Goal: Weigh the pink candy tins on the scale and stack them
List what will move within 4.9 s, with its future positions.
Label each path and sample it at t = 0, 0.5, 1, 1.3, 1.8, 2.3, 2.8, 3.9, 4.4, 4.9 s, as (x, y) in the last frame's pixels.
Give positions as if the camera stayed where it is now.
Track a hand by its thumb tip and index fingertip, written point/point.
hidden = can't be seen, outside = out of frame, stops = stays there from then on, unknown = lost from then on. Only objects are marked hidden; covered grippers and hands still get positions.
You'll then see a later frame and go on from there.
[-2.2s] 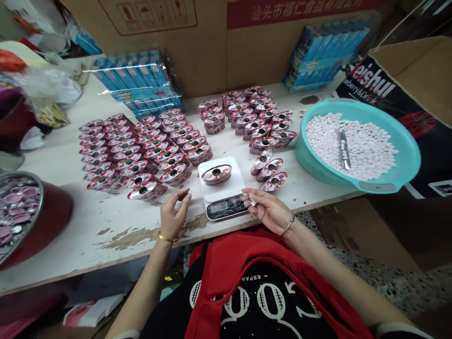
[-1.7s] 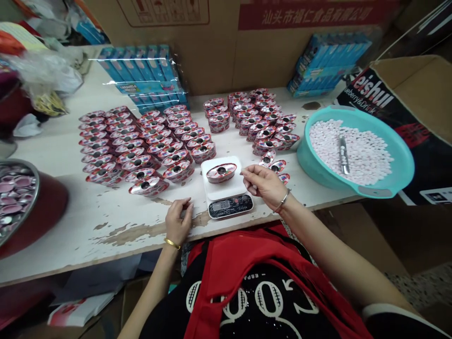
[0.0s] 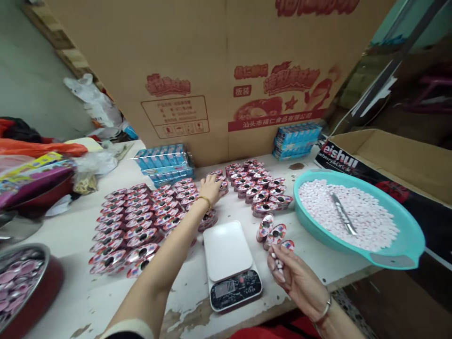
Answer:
pink oval candy tin: (220, 187) (231, 225) (228, 240) stops
left hand: (222, 190)/(221, 185) (236, 226)/(230, 224) (210, 265)/(207, 252) (201, 293)/(197, 278) (200, 295)/(198, 279) (209, 277)/(203, 255) (225, 257)/(223, 237) (194, 300)/(191, 284) stops
right hand: (274, 244)/(272, 251) (293, 254)/(289, 258) (280, 296)/(275, 284) (269, 296)/(266, 283) (229, 240)/(226, 242) (262, 211)/(259, 209) (326, 223)/(325, 220) (257, 225)/(257, 218) (228, 239)/(225, 233) (228, 228)/(223, 229)

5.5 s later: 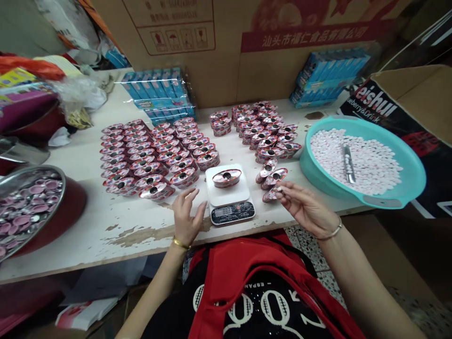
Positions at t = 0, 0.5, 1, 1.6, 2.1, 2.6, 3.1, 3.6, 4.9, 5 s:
pink oval candy tin: (227, 177) (211, 184) (181, 189) stops
pink oval candy tin: (221, 124) (221, 124) (221, 124) (230, 137) (228, 179) stops
left hand: (205, 203)/(200, 190) (209, 189)/(208, 177) (198, 160)/(194, 145) (230, 143)/(227, 140) (221, 191)/(220, 177) (194, 220)/(193, 211) stops
right hand: (281, 188)/(280, 183) (270, 202)/(266, 197) (254, 198)/(249, 198) (271, 205)/(263, 206) (263, 221)/(259, 220) (231, 178)/(233, 178) (224, 169)/(219, 166) (321, 159)/(330, 157) (229, 161)/(229, 158) (236, 159)/(236, 156)

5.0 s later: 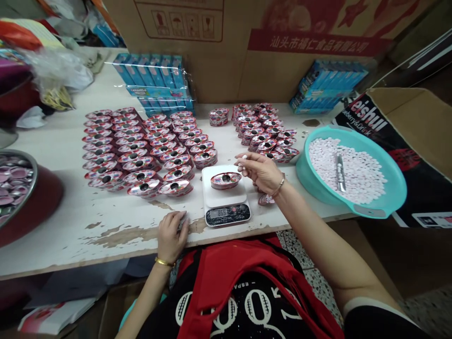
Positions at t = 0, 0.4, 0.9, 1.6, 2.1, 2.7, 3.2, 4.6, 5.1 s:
pink oval candy tin: (225, 180) (225, 180) (225, 180) (233, 184) (229, 176) (228, 158) (206, 118) (206, 123) (206, 123)
handful of pale pink candies: (242, 168) (271, 183) (262, 218) (242, 199) (239, 195) (248, 192) (248, 200) (268, 217) hidden
left hand: (188, 220)/(187, 212) (188, 220)/(187, 212) (191, 219)/(189, 210) (230, 190)/(232, 180) (227, 186)/(232, 179) (230, 160)/(229, 149) (218, 118)/(211, 109) (198, 215)/(198, 207) (189, 220)/(189, 210)
right hand: (239, 161)/(238, 157) (268, 174)/(263, 169) (258, 205)/(256, 208) (245, 185)/(239, 187) (236, 184)/(234, 186) (247, 181)/(242, 181) (245, 186)/(236, 191) (259, 217)/(255, 214) (233, 176)/(228, 176)

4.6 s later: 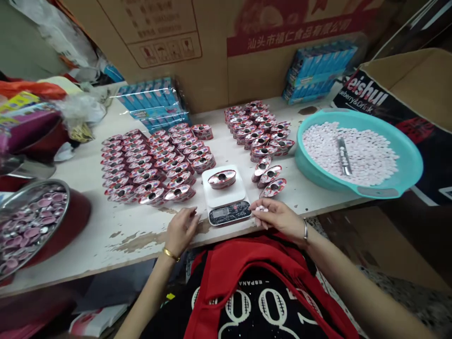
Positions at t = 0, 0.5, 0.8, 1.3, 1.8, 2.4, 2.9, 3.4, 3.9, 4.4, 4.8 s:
pink oval candy tin: (222, 178) (222, 178) (222, 178) (222, 178) (222, 178) (222, 178) (222, 178) (209, 129) (206, 130) stops
pink oval candy tin: (273, 188) (273, 188) (273, 188) (273, 188) (273, 188) (273, 188) (273, 188) (273, 188) (273, 188) (274, 187) (224, 180)
left hand: (199, 216)/(199, 209) (193, 221)/(193, 213) (193, 221)/(192, 212) (194, 221)/(193, 213) (193, 221)/(193, 212) (211, 205)/(203, 186) (226, 186)/(220, 167) (217, 127)/(210, 124) (233, 135)/(228, 124) (271, 190)/(272, 189) (223, 185)/(223, 181)
right hand: (251, 211)/(251, 209) (226, 175)/(222, 176) (222, 176)/(217, 174) (238, 169)/(242, 169) (223, 175)/(219, 176) (244, 192)/(242, 198) (271, 204)/(266, 212) (273, 202)/(267, 212) (273, 201)/(267, 209) (276, 203)/(273, 211) (274, 206)/(273, 202)

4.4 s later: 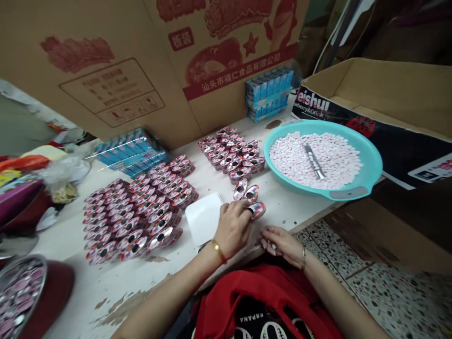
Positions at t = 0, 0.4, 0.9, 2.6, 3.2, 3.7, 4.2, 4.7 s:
pink oval candy tin: (254, 211) (205, 216) (201, 218) stops
left hand: (249, 218)/(251, 215) (204, 222)/(203, 218) (185, 267)/(182, 256) (186, 267)/(184, 259) stops
right hand: (259, 229)/(261, 237) (257, 233)/(257, 228) (224, 233)/(230, 230) unknown

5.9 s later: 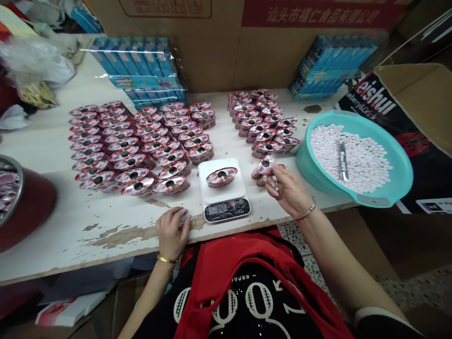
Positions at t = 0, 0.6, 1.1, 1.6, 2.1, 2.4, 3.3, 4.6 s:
pink oval candy tin: (222, 176) (222, 176) (228, 137) (211, 123) stops
pink oval candy tin: (272, 173) (272, 173) (272, 173) (272, 173) (240, 170) (220, 173) stops
left hand: (189, 217)/(187, 210) (191, 216)/(188, 207) (238, 140)/(234, 132) (275, 165)/(274, 151) (240, 178)/(243, 176) (219, 184)/(217, 166) (187, 219)/(184, 207) (188, 217)/(185, 207)
right hand: (271, 166)/(265, 173) (286, 191)/(282, 192) (287, 189)/(280, 192) (290, 187)/(282, 191) (287, 199)/(284, 193) (272, 205)/(268, 202) (220, 172)/(220, 172) (329, 149)/(332, 150)

